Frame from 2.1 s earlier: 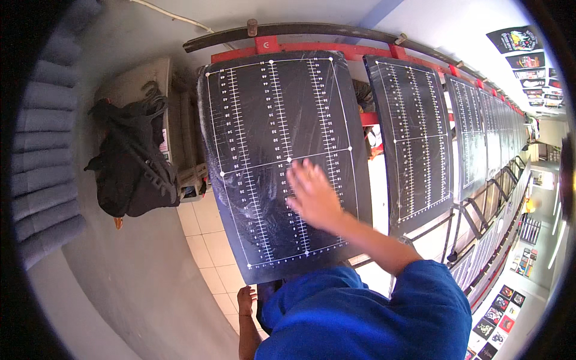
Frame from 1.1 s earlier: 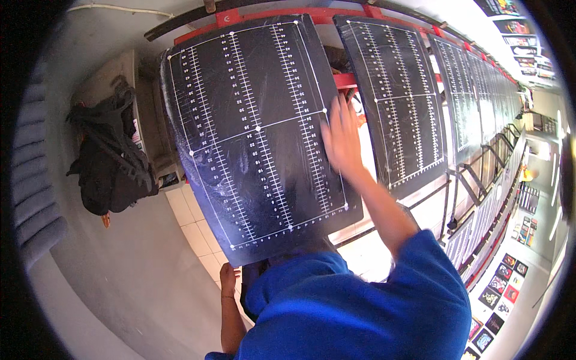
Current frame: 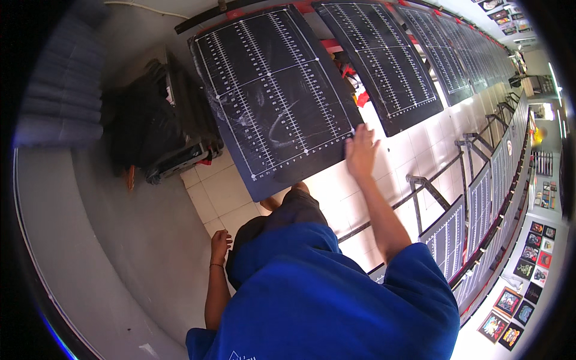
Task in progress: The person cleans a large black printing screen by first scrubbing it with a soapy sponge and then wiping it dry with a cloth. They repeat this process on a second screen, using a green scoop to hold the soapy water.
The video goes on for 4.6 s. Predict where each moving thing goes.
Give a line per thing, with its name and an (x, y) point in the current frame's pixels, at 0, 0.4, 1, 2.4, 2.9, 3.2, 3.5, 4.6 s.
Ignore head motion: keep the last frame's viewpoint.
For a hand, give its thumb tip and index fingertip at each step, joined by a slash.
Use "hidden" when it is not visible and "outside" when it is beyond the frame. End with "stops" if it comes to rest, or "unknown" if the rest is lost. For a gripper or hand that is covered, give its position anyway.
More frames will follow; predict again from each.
small blue-gray sponge: hidden hidden hidden (265, 159) (258, 176) (227, 92) (263, 176) (283, 177)
left hand: (226, 229)/(229, 231) (229, 233)/(231, 237) (232, 248)/(235, 249) (237, 247)/(242, 250) (241, 251)/(246, 253) (239, 255)/(243, 257) (242, 257)/(246, 259) (233, 251)/(238, 253)
right hand: (336, 144)/(351, 127) (267, 154)/(275, 127) (215, 106)/(219, 82) (269, 171)/(265, 159) (261, 168)/(254, 162) (230, 95)/(224, 87) (268, 169)/(262, 165) (288, 186)/(283, 182)

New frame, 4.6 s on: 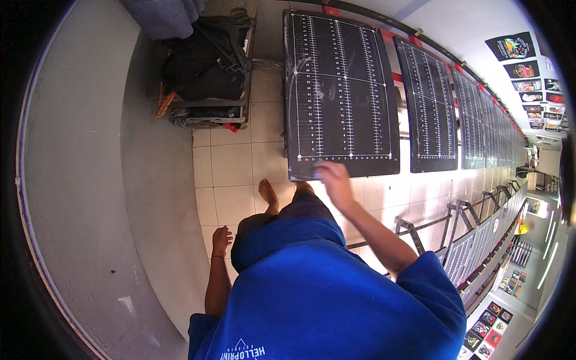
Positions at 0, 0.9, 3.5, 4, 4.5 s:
small blue-gray sponge: (319, 169) (294, 175) (376, 94) (369, 78) (375, 63)
left hand: (225, 225)/(228, 228) (227, 233)/(230, 236) (97, 298)/(91, 294) (101, 302)/(92, 295) (116, 331)/(102, 329)
right hand: (320, 179)/(317, 174) (309, 175)/(306, 169) (379, 95)/(376, 96) (369, 83)/(367, 83) (372, 68)/(368, 68)

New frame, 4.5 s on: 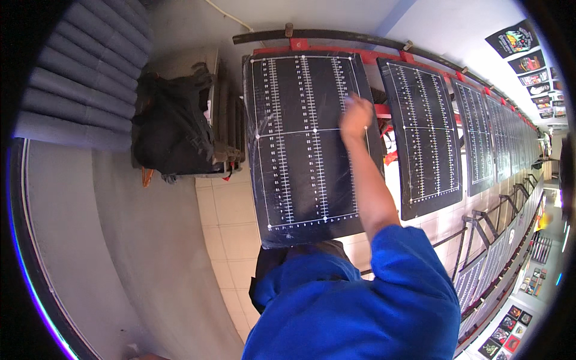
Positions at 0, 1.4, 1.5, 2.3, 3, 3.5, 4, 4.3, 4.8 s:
small blue-gray sponge: (351, 100) (258, 125) (316, 97) (236, 101) (250, 57) (354, 61) (369, 185) (279, 124) (289, 69)
left hand: outside/(118, 359) outside outside outside outside (129, 347)/(135, 349) (236, 275)/(238, 276) (224, 273)/(227, 276) (248, 281)/(250, 281)
right hand: (347, 107)/(345, 106) (266, 116)/(271, 118) (316, 98)/(319, 102) (240, 110)/(243, 112) (259, 60)/(258, 57) (353, 67)/(353, 65) (373, 185)/(375, 174) (288, 130)/(291, 132) (295, 78)/(293, 78)

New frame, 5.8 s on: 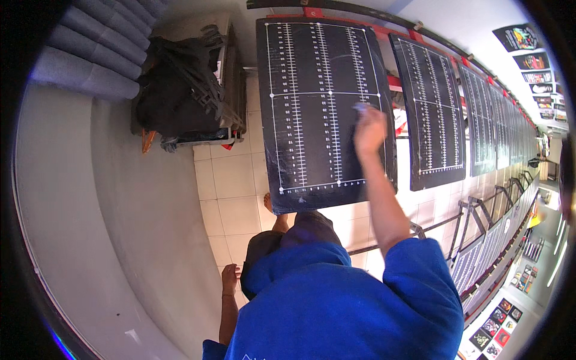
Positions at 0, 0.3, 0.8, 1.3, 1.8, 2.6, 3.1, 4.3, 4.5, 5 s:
small blue-gray sponge: (360, 108) (356, 155) (304, 101) (383, 173) (385, 184) (267, 91) (312, 40) (246, 60) (326, 22) (379, 134)
left hand: (233, 264)/(235, 264) (229, 273)/(234, 275) (216, 255)/(219, 255) (235, 268)/(236, 269) (219, 278)/(222, 279) (237, 250)/(239, 249) (248, 271)/(251, 271) (261, 280)/(264, 279) (242, 279)/(243, 277) (223, 236)/(225, 237)
right hand: (361, 120)/(360, 113) (357, 161)/(355, 159) (302, 108)/(300, 111) (379, 178)/(378, 176) (379, 183)/(379, 180) (284, 101)/(281, 99) (322, 50)/(317, 50) (261, 66)/(252, 58) (326, 26)/(324, 20) (384, 143)/(382, 132)

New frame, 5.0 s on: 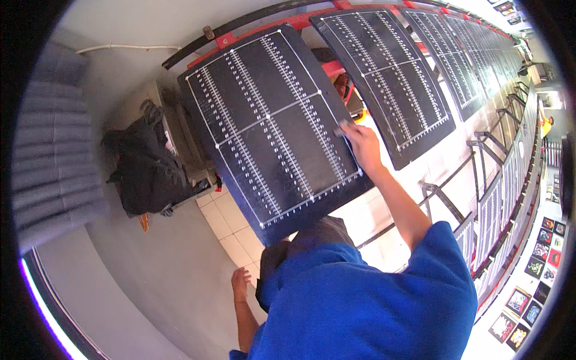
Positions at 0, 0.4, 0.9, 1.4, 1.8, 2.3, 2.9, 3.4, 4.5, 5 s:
small blue-gray sponge: (341, 129) (268, 213) (357, 236) (404, 284) hidden hidden hidden hidden hidden hidden
left hand: (241, 268)/(245, 268) (236, 252)/(236, 252) (251, 238)/(248, 237) (365, 215)/(362, 215) (403, 183)/(397, 182) (478, 146)/(474, 144) (486, 112)/(483, 114) (502, 99)/(499, 99) (503, 92)/(501, 92) (512, 97)/(510, 97)
right hand: (350, 135)/(343, 125) (278, 220)/(276, 214) (357, 245)/(360, 237) (403, 279)/(407, 278) (451, 193)/(451, 186) (487, 186)/(484, 185) (511, 138)/(509, 136) (516, 132)/(514, 131) (523, 153)/(522, 157) (525, 145)/(523, 145)

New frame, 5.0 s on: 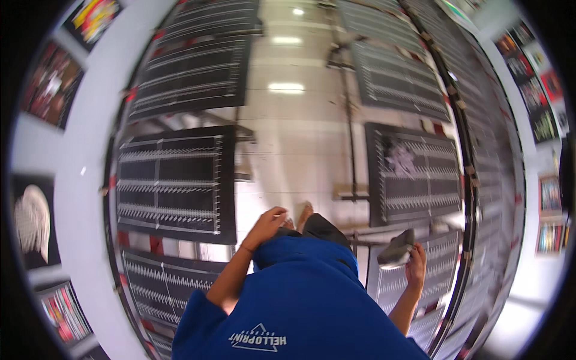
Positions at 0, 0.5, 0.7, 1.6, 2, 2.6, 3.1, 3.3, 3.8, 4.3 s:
folded gray-white cloth: (396, 249) (250, 119) (214, 138) (199, 128) (216, 198) (193, 239) (129, 172) (161, 242) (122, 146) (175, 249)
left hand: (284, 216)/(285, 213) (249, 214)/(252, 208) (250, 240)/(251, 235) (301, 293)/(305, 290) (303, 294)/(306, 290) (282, 277)/(286, 273) (312, 268)/(316, 264) (292, 272)/(296, 268) (343, 252)/(349, 250) (319, 262)/(322, 256)
right hand: (411, 246)/(408, 239) (263, 110)/(251, 107) (227, 144)/(214, 131) (205, 144)/(196, 135) (234, 197)/(213, 192) (203, 239)/(188, 245) (135, 185)/(127, 178) (169, 241)/(158, 240) (125, 164)/(120, 155) (185, 251)/(175, 252)

